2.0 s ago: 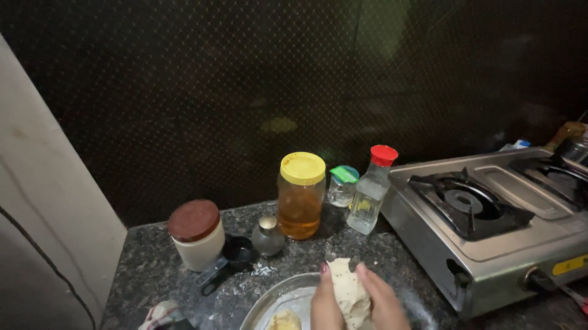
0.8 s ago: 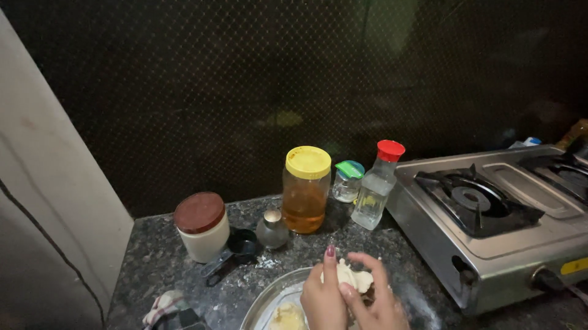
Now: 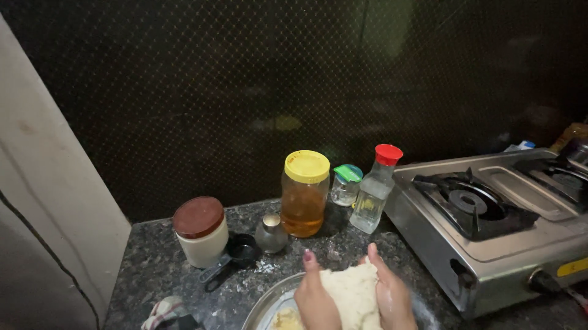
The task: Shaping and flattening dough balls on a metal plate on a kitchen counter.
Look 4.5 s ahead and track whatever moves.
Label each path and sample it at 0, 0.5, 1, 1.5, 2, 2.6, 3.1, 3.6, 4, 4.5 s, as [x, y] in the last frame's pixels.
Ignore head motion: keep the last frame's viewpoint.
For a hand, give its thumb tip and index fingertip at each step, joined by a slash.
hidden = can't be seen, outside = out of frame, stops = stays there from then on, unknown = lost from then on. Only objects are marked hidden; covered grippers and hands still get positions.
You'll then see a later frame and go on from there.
white speckled dough ball: [353, 297] [336, 304] [352, 315] [344, 318] [339, 315] [327, 313] [332, 315] [313, 288] [333, 294] outside
left hand: [308, 255]/[335, 276] [299, 264]/[313, 282] [338, 299]/[321, 296] [324, 290]/[326, 297] [322, 296]/[336, 292] [313, 309]/[324, 305] [305, 318]/[329, 309] [305, 319]/[318, 305] [300, 326]/[310, 312] [300, 326]/[311, 310]
right hand: [375, 250]/[360, 266] [334, 311]/[330, 277] [352, 297]/[354, 289] outside/[339, 294] [331, 309]/[329, 295] [329, 317]/[328, 298] outside/[325, 305] [323, 306]/[309, 284] [341, 291]/[325, 279] outside/[340, 321]

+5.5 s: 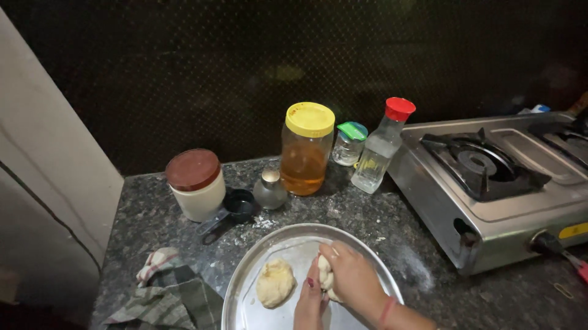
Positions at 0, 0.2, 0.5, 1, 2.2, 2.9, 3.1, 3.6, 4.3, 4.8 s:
white speckled dough ball: [327, 276] [330, 268] [326, 276] [328, 267] [320, 267] [328, 281] [330, 268] [326, 272] [319, 267] [315, 281]
left hand: [306, 277]/[318, 257] [306, 277]/[311, 260] [296, 277]/[313, 259] [295, 274]/[308, 259] [298, 276]/[308, 258] [301, 275]/[316, 259] [296, 276]/[310, 260] [301, 276]/[315, 260] [291, 271]/[307, 256] [287, 278]/[307, 261]
right hand: [324, 271]/[321, 252] [328, 258]/[319, 244] [322, 277]/[322, 261] [330, 247]/[321, 245] [324, 261]/[320, 246] [326, 263]/[318, 250] [336, 253]/[319, 242] [326, 272]/[323, 253] [325, 255]/[317, 246] [327, 299]/[305, 274]

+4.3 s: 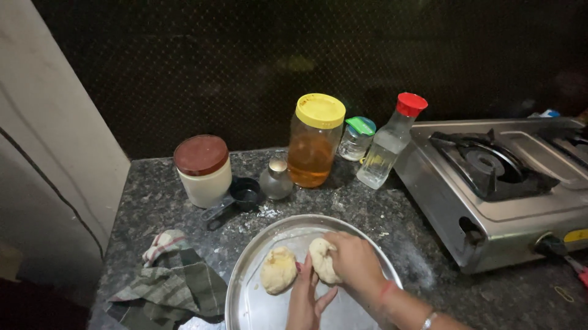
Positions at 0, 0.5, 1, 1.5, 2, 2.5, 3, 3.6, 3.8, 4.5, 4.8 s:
white speckled dough ball: [324, 261] [319, 275] [324, 261] [320, 271] [322, 270] [318, 266] [341, 270] [351, 254] [334, 259] [357, 260] [352, 230]
left hand: [297, 264]/[312, 251] [291, 270]/[311, 256] [297, 267]/[313, 255] [296, 264]/[313, 251] [291, 267]/[308, 253] [291, 265]/[312, 251] [303, 249]/[324, 238] [325, 237]/[348, 232] [316, 225]/[329, 230] [327, 209]/[335, 237] [300, 202]/[323, 208]
right hand: [331, 250]/[324, 240] [332, 293]/[312, 267] [329, 248]/[320, 235] [329, 271]/[324, 259] [332, 286]/[317, 253] [323, 259]/[316, 238] [346, 264]/[335, 260] [355, 247]/[350, 230] [357, 268]/[334, 241] [369, 230]/[356, 229] [401, 214]/[369, 210]

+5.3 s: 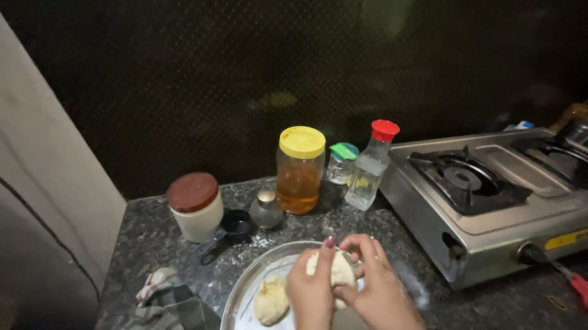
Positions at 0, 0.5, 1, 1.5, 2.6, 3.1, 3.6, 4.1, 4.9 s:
white speckled dough ball: [334, 273] [345, 284] [336, 274] [334, 298] [323, 290] [323, 254] [320, 277] [327, 293] [338, 294]
left hand: [330, 242]/[333, 252] [325, 248]/[328, 257] [302, 252]/[328, 247] [315, 277]/[305, 263] [301, 283]/[305, 267] stops
right hand: [336, 290]/[341, 245] [342, 270]/[331, 262] [329, 273]/[332, 254] [320, 261]/[330, 272] [314, 292]/[317, 277] [333, 263]/[323, 240] [334, 295]/[321, 257] [340, 307]/[321, 270] [347, 296]/[334, 266]

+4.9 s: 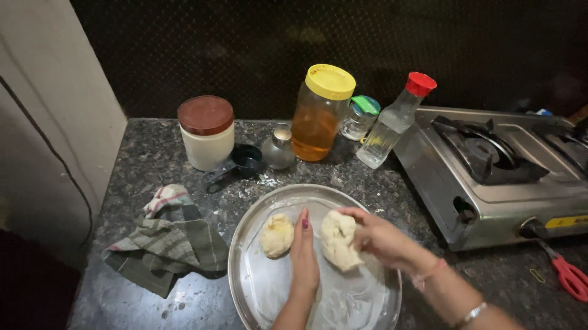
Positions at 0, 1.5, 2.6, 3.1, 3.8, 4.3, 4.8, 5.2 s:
white speckled dough ball: [340, 240] [333, 225] [332, 234] [330, 228] [325, 233] [331, 242] [336, 212] [327, 237]
right hand: [351, 243]/[338, 215] [337, 209]/[330, 202] [332, 230]/[333, 220] [325, 214]/[322, 195] [329, 226]/[319, 211] [332, 252]/[319, 221] [336, 211]/[328, 198] [324, 243]/[325, 219]

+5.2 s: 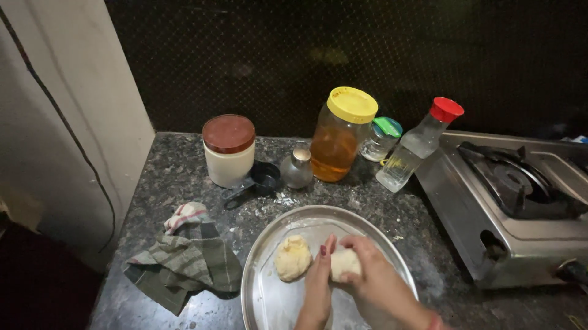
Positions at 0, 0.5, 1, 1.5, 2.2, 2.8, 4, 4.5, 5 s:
white speckled dough ball: [345, 266] [338, 252] [349, 259] [343, 257] [352, 231] [339, 250] [348, 251] stops
left hand: [321, 250]/[334, 238] [314, 247]/[329, 236] [330, 252]/[339, 239] [318, 249]/[331, 235] [322, 255]/[315, 236] [318, 254]/[315, 236] [312, 251]/[320, 236] [317, 249]/[322, 235] [323, 227]/[339, 223]
right hand: [341, 273]/[344, 247] [344, 246]/[336, 232] [342, 264]/[345, 243] [350, 251]/[332, 236] [354, 230]/[352, 219] [345, 242]/[337, 232] [370, 276]/[356, 247] [381, 225]/[362, 221] [378, 239]/[365, 220]

